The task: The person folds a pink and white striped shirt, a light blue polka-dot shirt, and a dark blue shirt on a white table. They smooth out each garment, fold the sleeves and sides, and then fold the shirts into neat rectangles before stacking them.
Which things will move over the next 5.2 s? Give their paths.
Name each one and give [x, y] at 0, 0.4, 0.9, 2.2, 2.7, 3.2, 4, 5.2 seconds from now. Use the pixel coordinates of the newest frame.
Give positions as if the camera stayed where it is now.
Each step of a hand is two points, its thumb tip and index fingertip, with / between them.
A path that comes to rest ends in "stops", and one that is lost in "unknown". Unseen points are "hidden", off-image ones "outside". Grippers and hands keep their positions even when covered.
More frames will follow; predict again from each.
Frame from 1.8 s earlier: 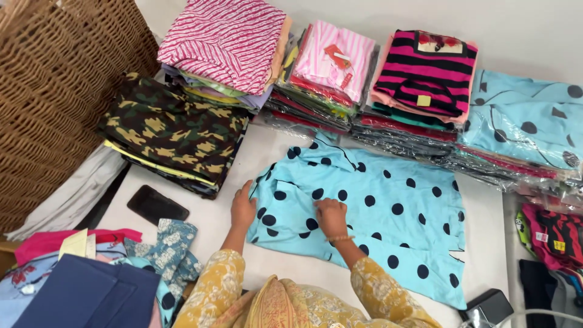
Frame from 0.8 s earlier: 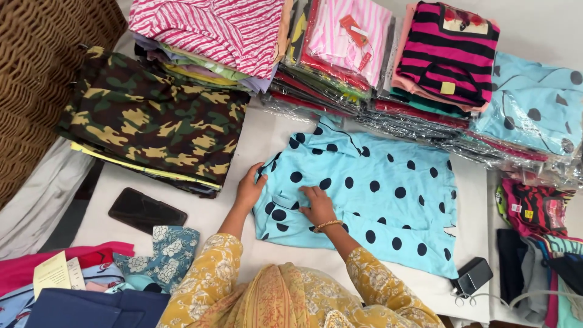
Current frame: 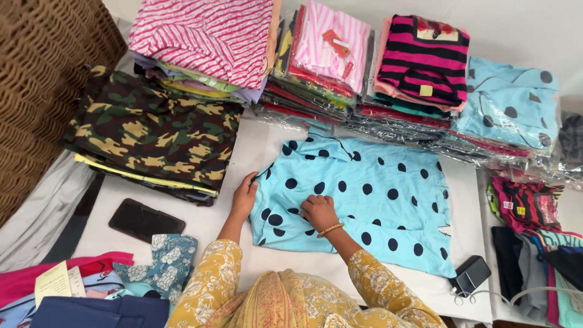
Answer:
light blue polka-dot shirt: [353, 197] [359, 195] [358, 197] [346, 199] [373, 199] [361, 219] [364, 219] [347, 219]
left hand: [257, 181]/[257, 172] [261, 182]/[256, 170] [302, 207]/[301, 186] [299, 141]/[287, 137] [285, 139]/[283, 129] [265, 220]/[263, 212] [267, 226]/[278, 224] [289, 172]/[274, 156]
right hand: [303, 213]/[305, 208] [336, 185]/[335, 174] [355, 232]/[363, 214] [413, 162]/[413, 155] [444, 188]/[450, 180] [436, 232]/[436, 219] [449, 237]/[442, 232] [432, 207]/[439, 194]

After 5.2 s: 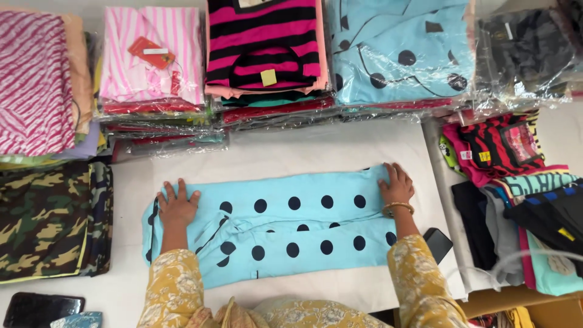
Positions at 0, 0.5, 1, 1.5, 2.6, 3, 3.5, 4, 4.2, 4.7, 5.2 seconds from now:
light blue polka-dot shirt: [273, 224] [274, 220] [271, 223] [272, 226] [263, 237] [262, 231] [256, 225] [237, 227] [213, 237] [205, 244] [205, 233]
left hand: [198, 191]/[180, 178] [193, 196]/[175, 178] [201, 213]/[186, 197] [327, 268]/[339, 252] [348, 287]/[361, 260] [331, 290]/[337, 272] [354, 269]/[369, 256] [303, 252]/[296, 252] [228, 263]/[220, 258] [174, 282]/[168, 281] [153, 292]/[144, 294]
right hand: [381, 179]/[388, 161] [391, 164]/[393, 159] [370, 189]/[379, 172] [380, 180]/[393, 172] [345, 190]/[348, 182] [364, 172]/[358, 169] [362, 187]/[344, 181] [321, 172]/[317, 168] [243, 179]/[239, 175] [181, 193]/[176, 188] [277, 192]/[278, 183]

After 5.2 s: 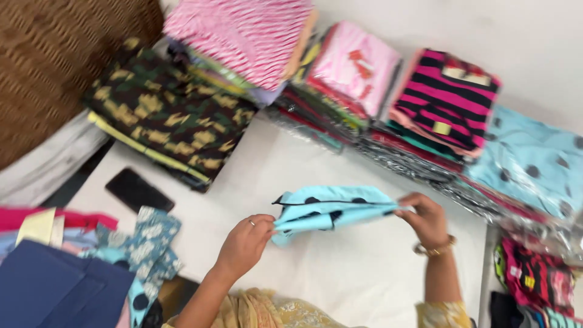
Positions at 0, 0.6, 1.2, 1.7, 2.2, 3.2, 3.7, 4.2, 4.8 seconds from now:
light blue polka-dot shirt: [330, 210] [415, 220] [349, 243] [353, 242] [292, 168] [247, 17] stops
dark blue shirt: [62, 290] [62, 290] [62, 290] [62, 290] [62, 290] [62, 290] [62, 290] outside [274, 242]
left hand: [272, 232]/[268, 229] [372, 215]/[377, 213] [295, 246]/[298, 239] [314, 243]/[312, 241] [235, 108]/[240, 107] [23, 146]/[21, 142] unknown
right hand: [394, 211]/[398, 205] [468, 267]/[482, 260] [393, 293]/[390, 287] [389, 282]/[389, 281] [381, 174]/[377, 180] [328, 238]/[326, 238] [343, 233]/[339, 232] [350, 240]/[345, 237] [423, 278]/[405, 268]

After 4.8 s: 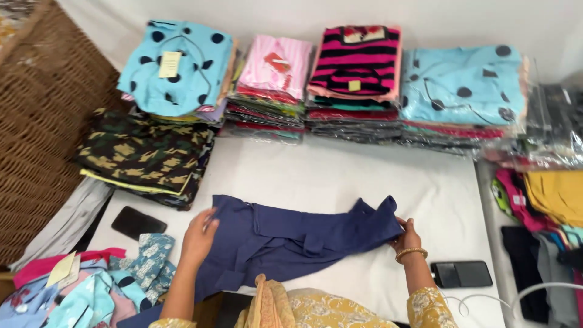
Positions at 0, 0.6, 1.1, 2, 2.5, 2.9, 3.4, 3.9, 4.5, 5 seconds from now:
dark blue shirt: [287, 241] [322, 216] [338, 175] [313, 175] [326, 218] [323, 113] [316, 207] [310, 216] [316, 206] [313, 124]
left hand: [218, 224]/[212, 211] [227, 175]/[230, 171] [271, 225]/[266, 207] [312, 226]/[331, 210] [245, 187]/[246, 173] [183, 100]/[182, 83] [217, 273]/[225, 247] [242, 249]/[255, 234] [224, 211]/[223, 210] [215, 118]/[205, 95]
right hand: [408, 218]/[392, 217] [426, 213]/[423, 210] [396, 224]/[396, 217] [330, 232]/[331, 224] [444, 190]/[442, 189] [547, 141]/[533, 133] [392, 269]/[388, 266] [358, 276]/[352, 254] [384, 236]/[376, 224] [454, 179]/[455, 165]

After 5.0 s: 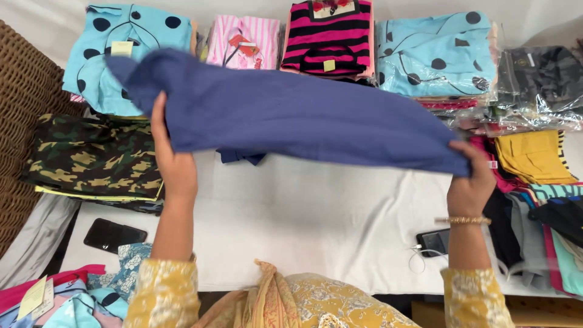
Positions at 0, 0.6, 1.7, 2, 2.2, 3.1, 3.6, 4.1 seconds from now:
dark blue shirt: [301, 117] [318, 184] [311, 194] [311, 192] [313, 191] [312, 194] stops
left hand: [183, 124]/[166, 96] [208, 250]/[206, 239] [213, 291]/[211, 271] [239, 257]/[237, 250] [243, 206]/[240, 195] [201, 253]/[198, 248] [242, 223]/[231, 212] [215, 232]/[208, 228]
right hand: [455, 158]/[456, 144] [389, 258]/[384, 235] [382, 250]/[380, 242] [382, 251]/[381, 243] [383, 251]/[381, 241] [389, 259]/[387, 255] [378, 265]/[384, 260] [378, 267]/[382, 259]

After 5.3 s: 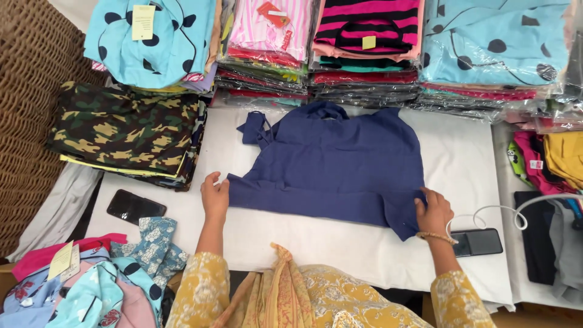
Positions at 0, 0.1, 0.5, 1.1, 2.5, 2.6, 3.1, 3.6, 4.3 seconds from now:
dark blue shirt: [335, 169] [336, 165] [334, 165] [330, 166] [326, 179] [332, 176] [334, 167] [328, 173] [331, 177]
left hand: [227, 181]/[218, 173] [228, 187]/[218, 179] [224, 198]/[217, 193] [220, 198]/[216, 201] [275, 214]/[273, 193] [282, 210]/[281, 189] [267, 139]/[268, 135] [291, 126]/[284, 112] [263, 136]/[264, 128]
right hand: [416, 200]/[420, 190] [414, 206]/[422, 194] [398, 223]/[398, 216] [386, 233]/[380, 216] [395, 209]/[409, 194] [375, 203]/[387, 186] [386, 149]/[397, 132] [393, 131]/[396, 121] [404, 155]/[401, 148]

